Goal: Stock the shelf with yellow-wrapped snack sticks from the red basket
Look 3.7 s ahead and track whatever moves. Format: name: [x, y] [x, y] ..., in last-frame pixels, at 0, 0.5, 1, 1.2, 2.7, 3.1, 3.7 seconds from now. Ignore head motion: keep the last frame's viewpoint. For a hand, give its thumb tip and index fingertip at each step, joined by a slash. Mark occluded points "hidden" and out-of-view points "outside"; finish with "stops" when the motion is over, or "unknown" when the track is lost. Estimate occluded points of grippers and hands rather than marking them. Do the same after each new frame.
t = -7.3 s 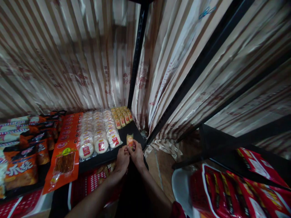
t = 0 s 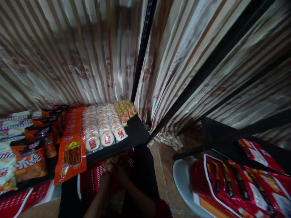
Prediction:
yellow-wrapped snack stick: hidden [116, 167] [121, 162] [123, 160] [135, 131] [134, 125] [131, 120]
right hand: [111, 169]/[112, 163] [116, 172]/[116, 163] [121, 168]/[121, 159] [124, 165]/[124, 157] [136, 137]/[137, 130] [135, 131]/[135, 125] [132, 123]/[132, 119]

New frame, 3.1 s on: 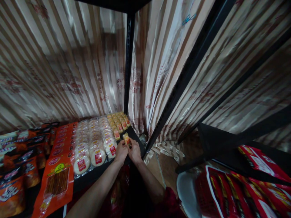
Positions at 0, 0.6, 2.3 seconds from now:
yellow-wrapped snack stick: [126, 139] [124, 134] [123, 132]
left hand: [127, 146]/[129, 141] [123, 137]/[120, 134] [126, 141]/[127, 139]
right hand: [128, 145]/[128, 138] [125, 136]/[125, 131] [124, 136]/[122, 134]

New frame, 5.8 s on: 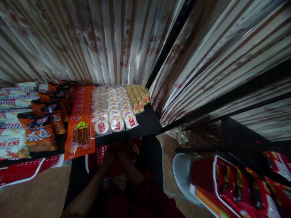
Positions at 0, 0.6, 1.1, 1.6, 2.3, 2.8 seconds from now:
yellow-wrapped snack stick: hidden hidden [122, 148] [129, 149] [136, 153] [142, 148]
left hand: [114, 151]/[117, 150] [118, 151]/[119, 151] [124, 153]/[124, 151] [131, 155]/[131, 153] [138, 150]/[137, 152] [145, 144]/[143, 146]

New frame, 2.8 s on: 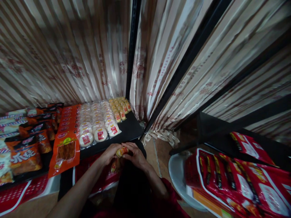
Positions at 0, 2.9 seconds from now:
yellow-wrapped snack stick: [121, 151] [128, 113]
left hand: [123, 147]/[123, 149] [128, 117]/[128, 116]
right hand: [123, 156]/[121, 145] [129, 117]/[129, 111]

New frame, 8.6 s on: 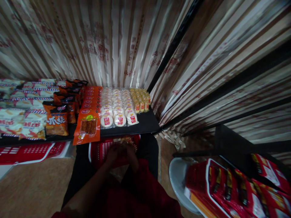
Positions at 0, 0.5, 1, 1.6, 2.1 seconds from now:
yellow-wrapped snack stick: hidden [124, 145] [126, 145] [129, 147] [130, 147]

